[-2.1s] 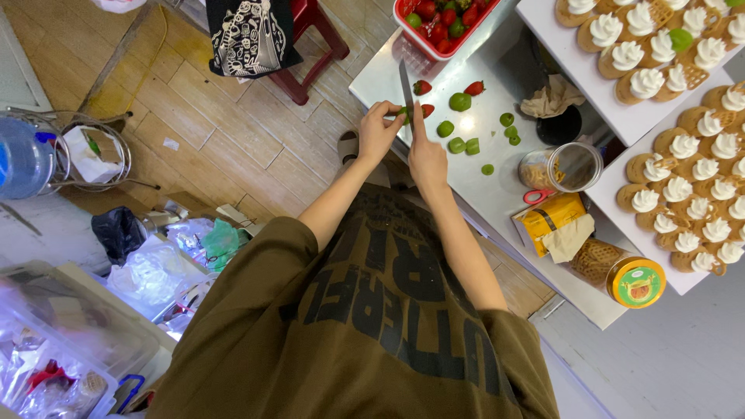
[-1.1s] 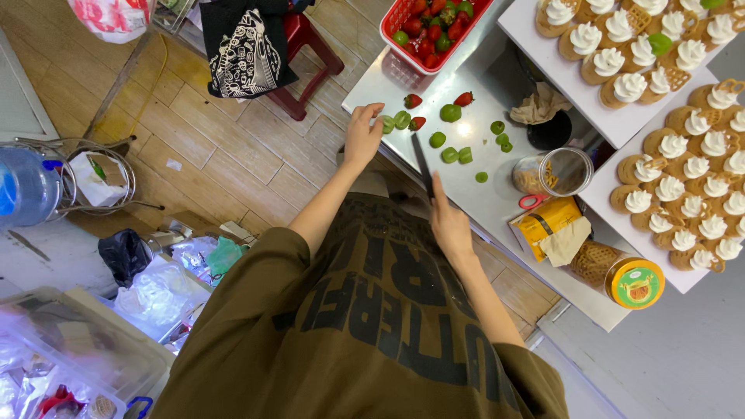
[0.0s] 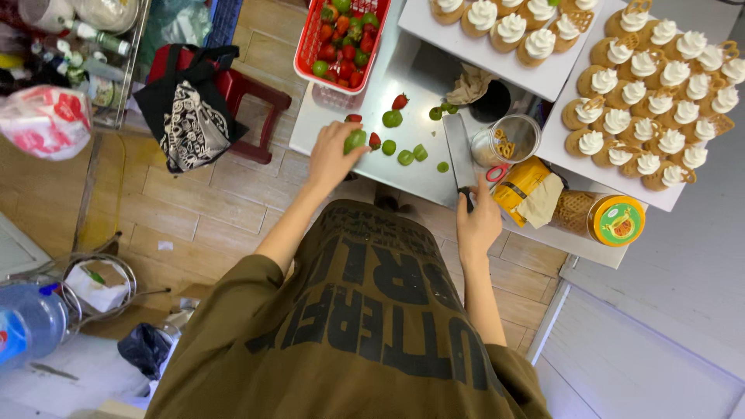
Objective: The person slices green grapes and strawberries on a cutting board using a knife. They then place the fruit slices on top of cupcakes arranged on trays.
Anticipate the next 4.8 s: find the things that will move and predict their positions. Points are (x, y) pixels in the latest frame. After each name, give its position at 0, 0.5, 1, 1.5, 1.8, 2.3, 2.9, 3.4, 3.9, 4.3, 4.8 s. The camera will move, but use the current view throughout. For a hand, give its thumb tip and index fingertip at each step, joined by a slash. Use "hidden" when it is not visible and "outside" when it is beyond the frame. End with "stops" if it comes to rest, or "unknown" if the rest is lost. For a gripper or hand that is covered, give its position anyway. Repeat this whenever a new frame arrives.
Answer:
black-handled knife: (460, 161) (478, 164) stops
green grape slice: (357, 139) (454, 151) (642, 149) (649, 121) (646, 123) (648, 126) stops
green grape slice: (350, 144) (429, 158) (437, 173) (529, 199) (547, 187) (548, 190) (589, 206) (683, 110) (673, 112) (666, 113) (667, 117)
left hand: (370, 150)/(362, 126) (433, 162)/(458, 132) (450, 188)/(469, 156) (545, 209)/(551, 173) (568, 199)/(572, 167) (564, 202)/(567, 174) (618, 212)/(679, 189) (572, 227)/(594, 207) (554, 234)/(567, 215) (543, 232)/(550, 215) (541, 230)/(545, 215)
right hand: (457, 194)/(481, 170) (453, 155)/(490, 137) (632, 158)/(701, 142) (639, 123)/(691, 85) (635, 126)/(681, 85) (638, 129)/(676, 86) (626, 204)/(657, 156) (714, 120)/outside (705, 122)/outside (699, 120)/(740, 89) (687, 126)/(742, 87)

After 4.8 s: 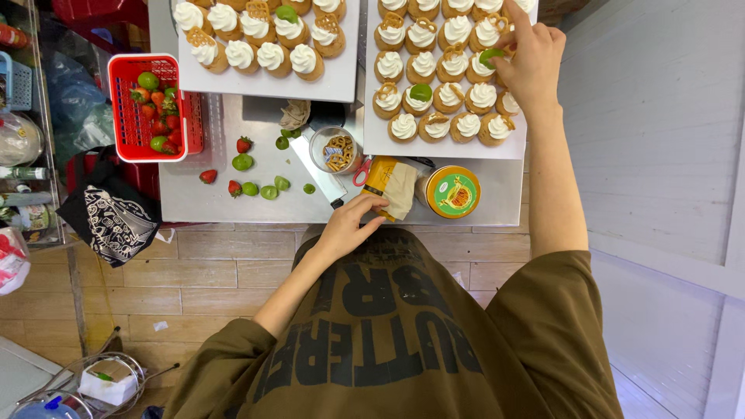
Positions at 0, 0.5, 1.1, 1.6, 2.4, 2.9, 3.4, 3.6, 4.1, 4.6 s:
black-handled knife: (321, 176) (321, 176) (321, 176) (321, 176) (346, 167) (342, 171) (303, 188) (222, 211) (195, 210) (186, 214)
green grape slice: (491, 57) (521, 50) stops
green grape: (158, 143) (158, 143) (158, 143) (164, 140) (172, 134) (215, 202) (198, 196) (185, 206) (165, 214) (171, 213)
left hand: (383, 219)/(384, 203) (364, 209)/(365, 193) (242, 201)/(238, 187) (191, 120)/(193, 120) (188, 151)/(182, 132) (220, 205)/(226, 191) (212, 206)/(214, 181) (207, 216)/(202, 188) (192, 220)/(183, 189) (192, 219)/(188, 191)
right hand: (496, 62)/(509, 10) (481, 110)/(492, 90) (310, 223)/(309, 194) (290, 226)/(298, 197) (362, 219)/(367, 185) (355, 209)/(367, 169) (297, 227)/(295, 201) (220, 254)/(247, 201) (191, 258)/(217, 206) (178, 263)/(219, 197)

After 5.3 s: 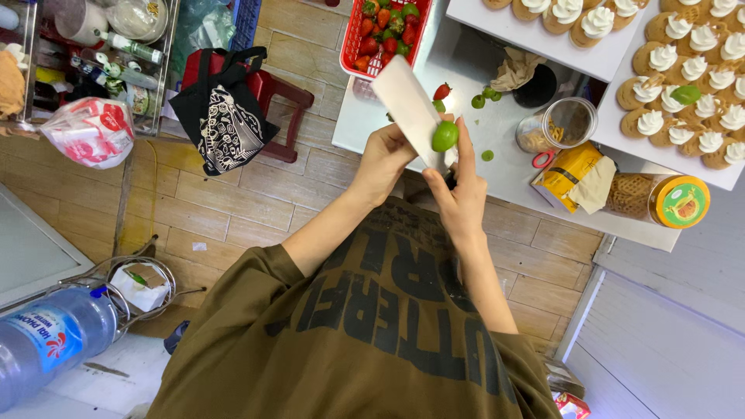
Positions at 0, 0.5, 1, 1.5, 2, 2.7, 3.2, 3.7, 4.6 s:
black-handled knife: (416, 122) (424, 129) (485, 121) (505, 127) (508, 136) stops
green grape: (443, 136) (421, 108) (417, 119) (415, 142) (483, 157) (687, 170) (680, 176) (673, 176) outside
left hand: (421, 140)/(433, 125) (419, 119)/(419, 98) (408, 126)/(411, 110) (406, 145)/(410, 138) (469, 175)/(470, 157) (609, 183)/(611, 169) (611, 185)/(608, 174) (610, 184)/(605, 174) (694, 158)/(689, 117)
right hand: (424, 168)/(468, 120) (428, 164)/(497, 118) (489, 155)/(543, 126) (496, 156)/(529, 145) (472, 165)/(468, 159) outside unknown

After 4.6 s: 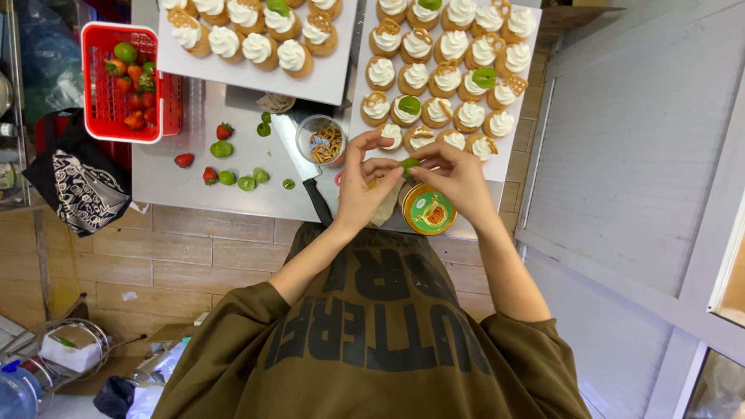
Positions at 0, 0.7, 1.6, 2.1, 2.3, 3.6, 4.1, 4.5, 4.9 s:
green grape: (409, 165) (524, 24) outside stops
green grape slice: hidden hidden hidden hidden hidden (215, 174) (263, 196) (334, 147) outside
green grape slice: (221, 149) (221, 149) (221, 149) (221, 149) (221, 149) hidden (218, 191) (251, 189) (287, 184)
left hand: (397, 172)/(379, 134) (355, 188)/(346, 165) (350, 180)/(345, 163) (277, 198)/(275, 184) (227, 204)/(224, 191) (216, 179)/(212, 166) (232, 200)/(235, 184) (262, 195)/(262, 169) (289, 185)/(279, 164)
right hand: (415, 170)/(415, 154) (529, 27)/(535, 15) (519, 65)/(523, 52) (288, 241)/(288, 211) (287, 232)/(299, 194) (248, 174)/(244, 176) (271, 195)/(269, 185) (341, 151)/(348, 132) outside

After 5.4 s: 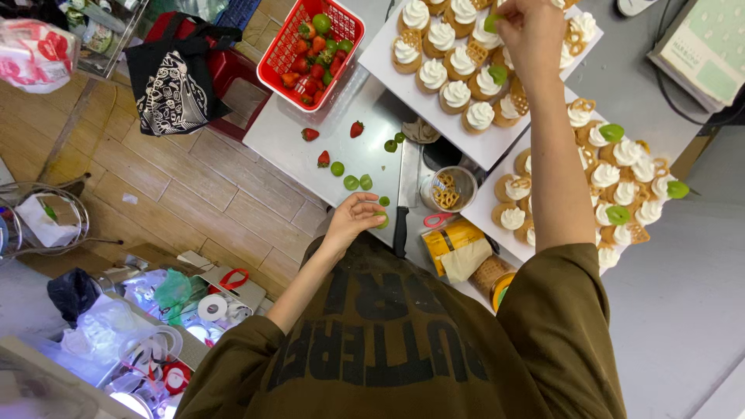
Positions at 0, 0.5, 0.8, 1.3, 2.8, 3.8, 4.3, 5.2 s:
black-handled knife: (406, 196) (406, 196) (406, 196) (406, 196) (406, 196) (406, 196) (384, 190) (398, 185)
green grape slice: (492, 23) (490, 27) (470, 27) stops
green grape slice: (382, 220) (385, 211) (373, 199) (376, 154) (434, 45) (428, 48) stops
left hand: (381, 218)/(377, 200) (386, 213)/(382, 196) (372, 195)/(371, 179) (370, 148)/(371, 124) (304, 111)/(314, 111) (311, 38)/(310, 32) (186, 212)/(226, 195) (306, 80)/(303, 61)
right hand: (503, 26)/(503, 14) (496, 31)/(499, 16) (498, 74)/(504, 55) (379, 166)/(385, 149) (436, 52)/(442, 44) (357, 225)/(368, 211) (365, 228)/(375, 216) (380, 232)/(407, 202)

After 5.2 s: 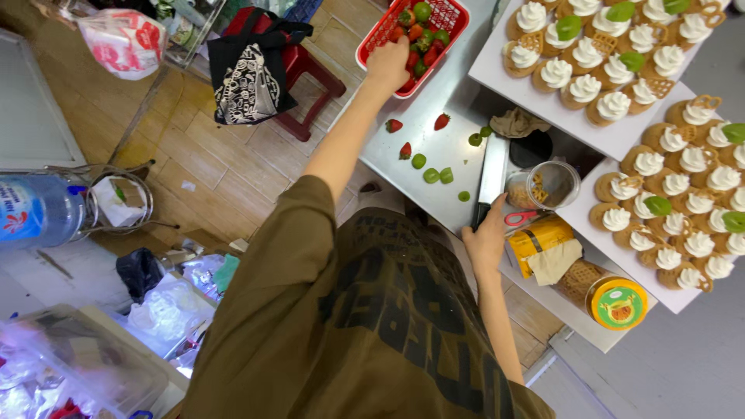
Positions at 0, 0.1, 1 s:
black-handled knife: (491, 179) (491, 182) (484, 156)
red strawberry: (410, 61) (403, 57) (400, 182)
left hand: (403, 69)/(402, 50) (404, 70)/(405, 50) (389, 189)/(401, 172)
right hand: (471, 227)/(505, 197) (471, 228)/(506, 202) (401, 187)/(453, 160)

